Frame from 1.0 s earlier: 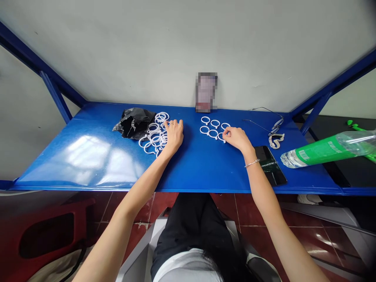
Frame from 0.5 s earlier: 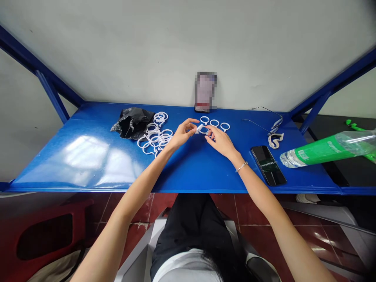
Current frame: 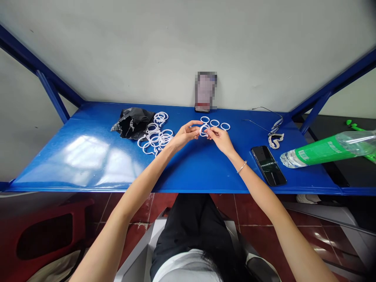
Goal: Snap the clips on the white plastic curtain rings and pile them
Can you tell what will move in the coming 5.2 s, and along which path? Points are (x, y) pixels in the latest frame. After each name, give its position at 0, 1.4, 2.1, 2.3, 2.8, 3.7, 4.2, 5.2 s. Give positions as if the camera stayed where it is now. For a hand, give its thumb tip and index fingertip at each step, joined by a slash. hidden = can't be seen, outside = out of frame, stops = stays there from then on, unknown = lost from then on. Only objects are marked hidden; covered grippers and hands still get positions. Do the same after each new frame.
left hand: (203, 131)/(203, 124) (202, 136)/(204, 122) (205, 137)/(202, 126) (205, 137)/(202, 127) (205, 136)/(202, 128) (206, 137)/(208, 123) (207, 138)/(208, 127) (205, 136)/(207, 125)

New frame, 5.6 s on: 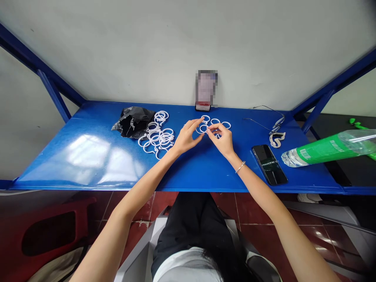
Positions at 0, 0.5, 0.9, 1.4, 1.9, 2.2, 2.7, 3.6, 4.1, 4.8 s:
white plastic curtain ring: (201, 128) (204, 130) (199, 137) stops
white plastic curtain ring: (188, 129) (189, 129) (191, 126) (201, 132) stops
left hand: (202, 134)/(205, 119) (191, 133)/(190, 131) (194, 128)/(193, 129) (205, 129)/(199, 132) (206, 130)/(206, 123) (210, 136)/(207, 122) (208, 132)/(203, 130) (210, 136)/(206, 123) stops
right hand: (207, 130)/(208, 130) (209, 131)/(211, 133) (204, 138)/(205, 139) (200, 138)/(200, 130) (207, 131)/(207, 131) (211, 128)/(211, 129) (210, 128)/(208, 126) (208, 130)/(206, 129) stops

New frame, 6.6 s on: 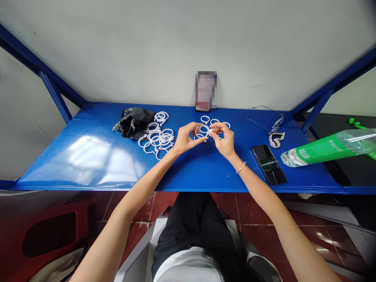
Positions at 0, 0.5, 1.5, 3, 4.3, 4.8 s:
white plastic curtain ring: (202, 132) (201, 131) (209, 141) hidden (211, 142) (211, 142)
white plastic curtain ring: hidden hidden (170, 118) (202, 128) (201, 134) (200, 131)
left hand: (210, 138)/(204, 127) (208, 136)/(204, 125) (175, 126)/(178, 123) (207, 132)/(205, 123) (204, 126)/(205, 136) (200, 121)/(204, 136)
right hand: (209, 131)/(209, 128) (209, 131)/(207, 126) (212, 139)/(212, 141) (202, 135)/(204, 140) (206, 131)/(204, 127) (207, 132)/(204, 132)

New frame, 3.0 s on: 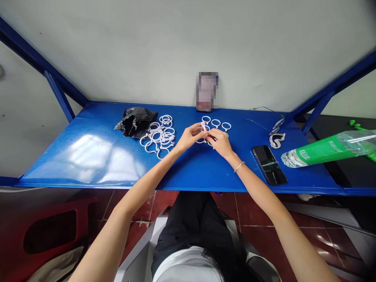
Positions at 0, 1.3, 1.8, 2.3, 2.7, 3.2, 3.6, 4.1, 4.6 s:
left hand: (208, 131)/(206, 124) (205, 126)/(206, 136) (202, 121)/(205, 136) (211, 136)/(207, 122) (209, 135)/(204, 126) (209, 136)/(204, 127) (209, 137)/(203, 128) (209, 137)/(204, 127) (208, 136)/(207, 121)
right hand: (203, 135)/(205, 140) (207, 131)/(205, 127) (208, 132)/(205, 132) (211, 130)/(208, 130) (210, 130)/(207, 128) (210, 130)/(209, 130) (209, 131)/(211, 132) stops

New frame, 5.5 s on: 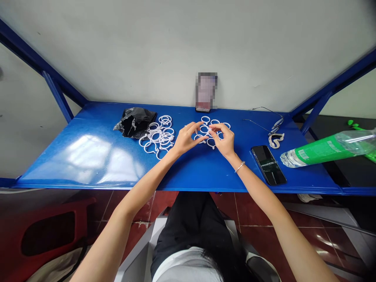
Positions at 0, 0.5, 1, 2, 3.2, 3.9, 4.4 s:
white plastic curtain ring: (202, 131) (203, 131) (203, 132) (200, 129) (191, 129) hidden hidden
white plastic curtain ring: hidden hidden hidden hidden (165, 120) (200, 128) (203, 126)
left hand: (208, 138)/(205, 123) (209, 139)/(205, 125) (209, 138)/(205, 126) (204, 133)/(203, 120) (171, 125)/(172, 122) (202, 128)/(201, 123) (202, 128)/(202, 120)

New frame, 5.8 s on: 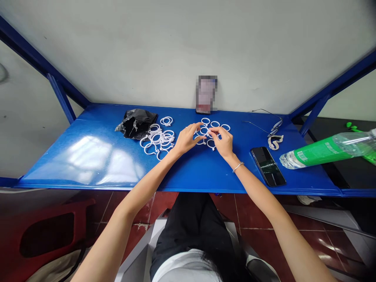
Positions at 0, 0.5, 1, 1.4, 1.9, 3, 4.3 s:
white plastic curtain ring: (202, 132) (203, 132) (202, 132) (203, 132) (202, 132) (203, 132) (194, 144)
left hand: (206, 137)/(203, 125) (206, 137)/(204, 125) (206, 137)/(204, 125) (206, 137)/(204, 125) (206, 137)/(204, 125) (204, 137)/(205, 125) (176, 128)/(177, 126)
right hand: (209, 131)/(208, 131) (210, 131)/(210, 134) (210, 132)/(210, 135) (210, 132)/(210, 135) (210, 131)/(209, 135) (207, 133)/(205, 134) (198, 144)/(199, 144)

